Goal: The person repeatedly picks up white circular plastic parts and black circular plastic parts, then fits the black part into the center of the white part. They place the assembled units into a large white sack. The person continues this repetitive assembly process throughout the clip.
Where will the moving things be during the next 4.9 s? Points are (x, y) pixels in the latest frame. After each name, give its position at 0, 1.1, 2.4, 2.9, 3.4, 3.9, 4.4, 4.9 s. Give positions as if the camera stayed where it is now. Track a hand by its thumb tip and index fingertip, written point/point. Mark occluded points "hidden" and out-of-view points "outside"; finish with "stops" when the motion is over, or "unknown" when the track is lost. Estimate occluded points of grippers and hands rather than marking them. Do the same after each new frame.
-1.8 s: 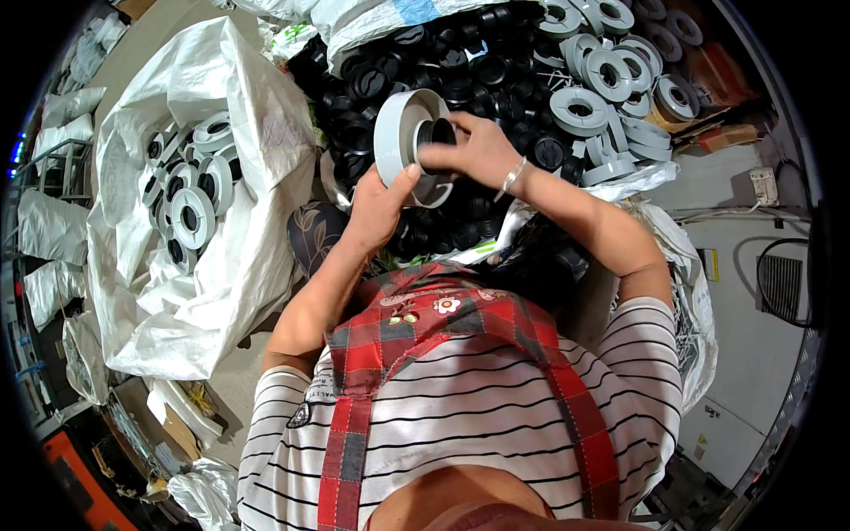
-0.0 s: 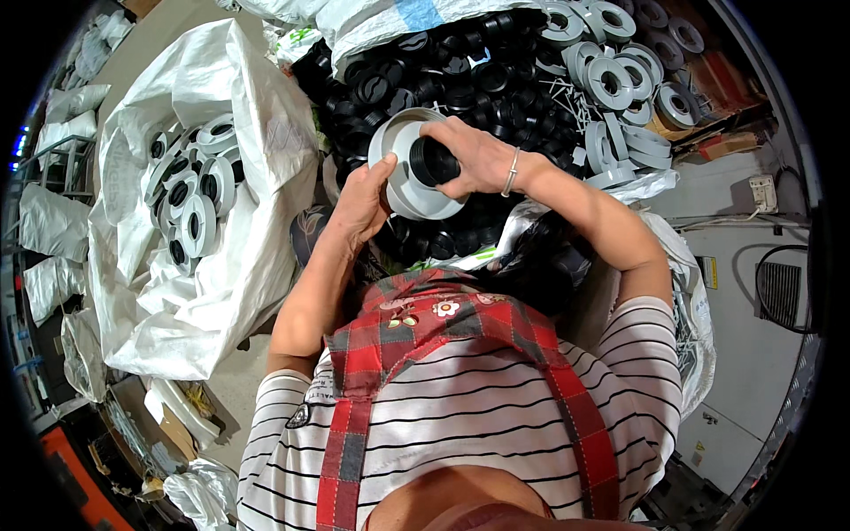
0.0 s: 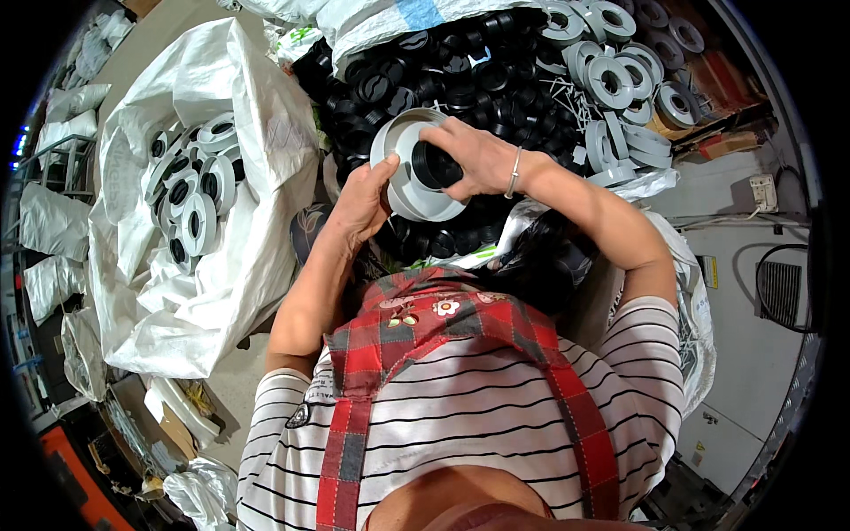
white plastic ring: (420, 165) (420, 169) (412, 151) (226, 116) hidden hidden hidden hidden
black plastic cap: (436, 162) (444, 168) (430, 152) (228, 119) hidden hidden hidden hidden
white plastic ring: hidden hidden hidden (605, 141) (504, 119) (424, 183) stops
white plastic ring: hidden hidden hidden (635, 73) (635, 73) (638, 77) (612, 59) (469, 107)
left hand: (391, 155)/(410, 159) (392, 153)/(408, 156) (407, 170)/(409, 156) (270, 130)/(243, 117) (366, 136)/(346, 119) (367, 133)/(346, 118) (363, 152)/(347, 138) (371, 143)/(359, 135)
right hand: (453, 187)/(425, 135) (450, 199)/(430, 154) (436, 182)/(442, 133) (584, 151)/(609, 156) (503, 157)/(515, 133) (613, 74)/(628, 72) (587, 71)/(610, 57) (534, 88)/(536, 91)

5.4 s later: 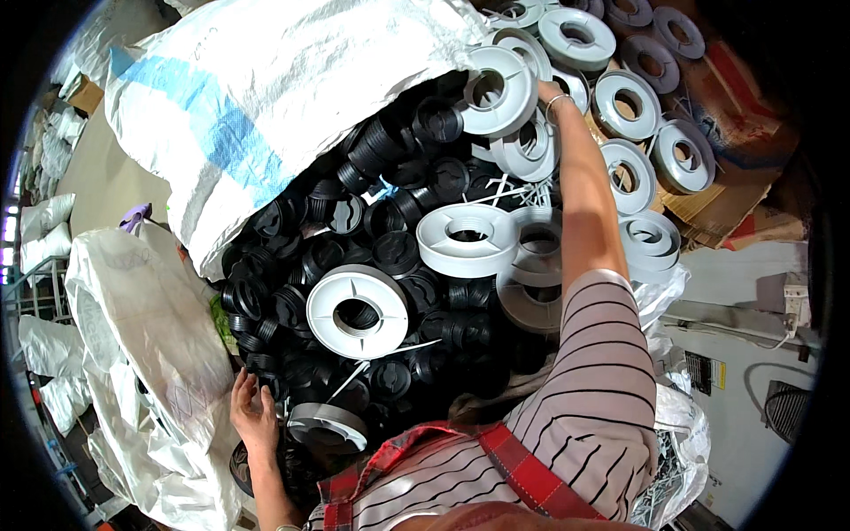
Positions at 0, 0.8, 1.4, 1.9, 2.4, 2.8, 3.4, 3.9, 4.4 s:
bunch of white plastic rings: (502, 88) (390, 279) (365, 353) (365, 353) hidden hidden hidden hidden hidden
stack of white plastic rings: (626, 104) (626, 104) (620, 103) (543, 138) hidden hidden hidden hidden hidden
stack of white plastic rings: (648, 243) (648, 243) (648, 243) (648, 243) (648, 243) (607, 279) (378, 379) (404, 379) (404, 379)
white plastic ring: hidden hidden hidden hidden hidden hidden hidden (597, 226) (425, 304)
left hand: (262, 389)/(251, 376) (255, 383)/(241, 369) (256, 384)/(243, 372) (269, 384)/(262, 370) (248, 387)/(237, 370) (262, 382)/(249, 361) (254, 382)/(241, 364) (260, 385)/(245, 368) (211, 360)/(199, 334)
right hand: (522, 76)/(533, 93) (405, 347)/(386, 313) (634, 114)/(683, 137) (569, 170)/(585, 168) (479, 268)/(494, 232) (595, 251)/(604, 222) (569, 299)/(548, 266) (551, 205)/(592, 194) (438, 320)/(423, 273)

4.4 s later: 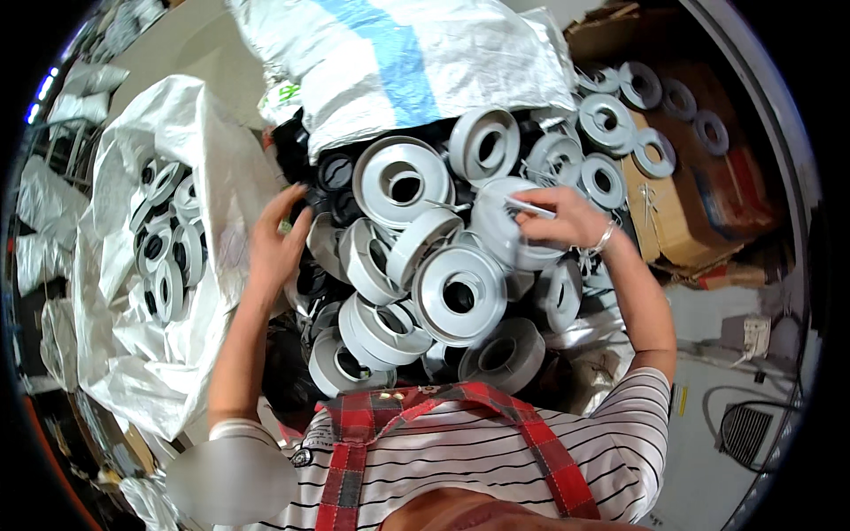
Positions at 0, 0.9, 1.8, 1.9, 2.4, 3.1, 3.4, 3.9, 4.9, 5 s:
large white sack: (166, 259) (166, 259) (166, 259) (166, 259) (172, 291) (202, 282) (195, 286) (166, 292) (155, 289) (155, 289)
white sack with blue stripe: (418, 66) (322, 68) (345, 79) stops
black plastic cap: hidden hidden hidden hidden (459, 149) (446, 189) (476, 164) (462, 228) (333, 293) (322, 303)
left hand: (311, 213)/(305, 190) (240, 154)/(253, 154) (327, 145)/(343, 157) (340, 161)/(346, 174) (197, 219)/(193, 202) (192, 348)/(183, 348) (198, 328)/(196, 333) (226, 211)/(216, 203) (269, 307)/(303, 296) (268, 315)/(298, 303)
right hand: (527, 229)/(516, 205) (393, 50)/(392, 50) (394, 92)/(393, 64) (384, 115)/(380, 81) (463, 160)/(464, 135) (463, 204)/(447, 174) (488, 179)/(483, 150) (467, 214)/(478, 189) (341, 282)/(351, 254) (314, 313)/(337, 262)

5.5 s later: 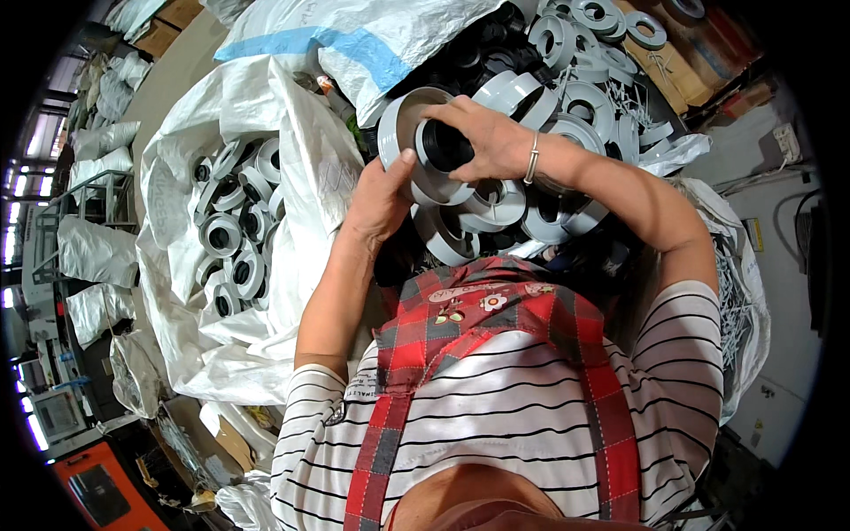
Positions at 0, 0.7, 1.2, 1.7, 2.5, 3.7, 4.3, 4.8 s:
white plastic ring: (428, 145) (378, 161) (243, 220) stops
black plastic cap: (446, 143) (396, 151) hidden hidden hidden hidden hidden hidden
white plastic ring: hidden hidden (479, 103) (497, 116) (444, 93) (302, 93) (369, 111) (369, 111)
black plastic cap: hidden hidden (479, 76) (520, 81) (519, 103) (295, 101) (360, 108) (360, 108)
white plastic ring: hidden hidden hidden hidden hidden (500, 120) (469, 92) (456, 113)
black plastic cap: hidden hidden hidden hidden hidden (500, 71) (526, 63) (471, 109)
left hand: (408, 151)/(424, 145) (380, 195)/(366, 176) (451, 103)/(454, 119) (471, 120)/(471, 126) (434, 104)/(437, 89) (382, 118)/(329, 86) (486, 98)/(475, 97) (429, 103)/(447, 108)
right hand: (458, 167)/(430, 111) (407, 124)/(430, 179) (484, 82)/(488, 73) (505, 60)/(519, 76) (519, 115)/(520, 76) (503, 80)/(500, 69) (534, 47)/(535, 43) (474, 132)/(466, 76)

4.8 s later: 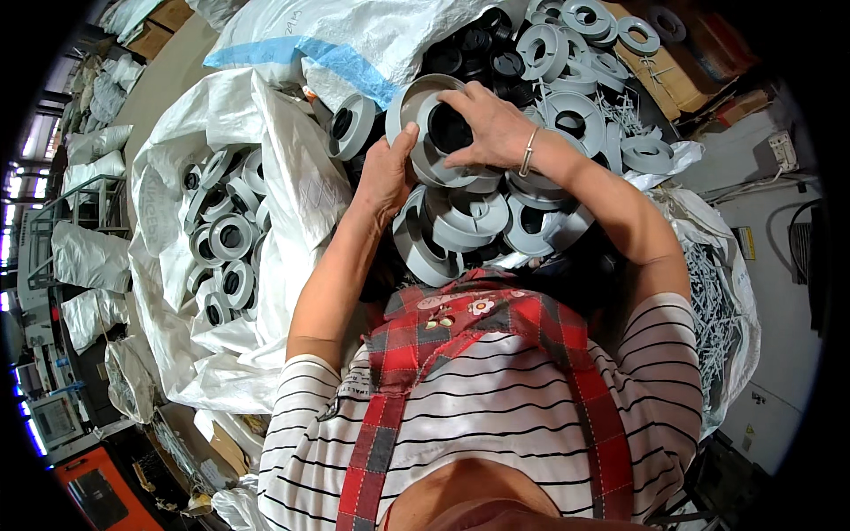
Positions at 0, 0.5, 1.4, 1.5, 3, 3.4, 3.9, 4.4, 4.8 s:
white plastic ring: (436, 130) (413, 136) hidden hidden hidden hidden hidden hidden hidden
black plastic cap: (450, 126) (431, 133) hidden hidden hidden hidden hidden hidden hidden
white plastic ring: hidden hidden (466, 169) (466, 169) (422, 167) (421, 178) (425, 188) (203, 197) hidden
black plastic cap: hidden hidden (487, 110) (486, 107) (440, 165) (433, 172) (428, 192) (203, 198) hidden
left hand: (406, 122)/(426, 125) (402, 142)/(414, 133) (364, 138)/(350, 126) (360, 138)/(346, 127) (397, 161)/(417, 162) (391, 176)/(406, 179) (382, 173)/(401, 174) (295, 167)/(254, 154) (450, 155)/(468, 138)
right hand: (453, 151)/(446, 92) (435, 143)/(456, 164) (482, 125)/(492, 100) (481, 122)/(493, 97) (437, 191)/(438, 150) (428, 201)/(434, 152) (448, 208)/(413, 182) (422, 141)/(396, 105) (421, 63)/(445, 70)

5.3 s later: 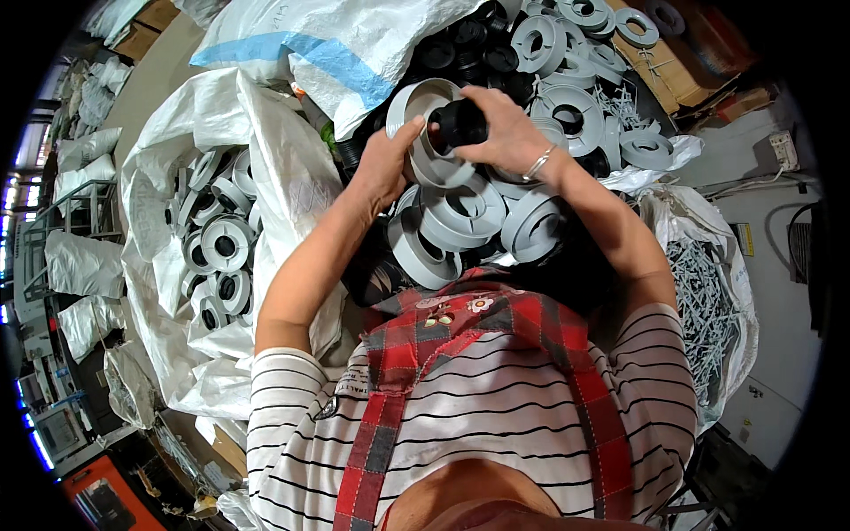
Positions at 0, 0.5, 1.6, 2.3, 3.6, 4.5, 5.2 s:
white plastic ring: (433, 133) (435, 181) (389, 190) hidden hidden hidden hidden
black plastic cap: (460, 123) (454, 174) (419, 175) hidden hidden hidden hidden
white plastic ring: (464, 210) (464, 210) (464, 210) (466, 204) (409, 167) (190, 236) hidden
black plastic cap: hidden hidden hidden hidden (427, 162) (182, 238) hidden
white plastic ring: hidden hidden hidden hidden (438, 205) (438, 205) (410, 173)
black plastic cap: hidden hidden hidden hidden hidden (411, 126) (434, 158)
left hand: (418, 117)/(428, 118) (408, 156)/(429, 160) (389, 197)/(388, 176) (458, 252)/(468, 204) (378, 172)/(395, 167) (391, 181)/(353, 161) (393, 178)/(407, 170)
right hand: (464, 150)/(465, 90) (476, 198)/(434, 158) (421, 202)/(448, 190) (436, 383)/(423, 363) (443, 189)/(409, 140) (431, 129)/(403, 98) (448, 180)/(426, 131)

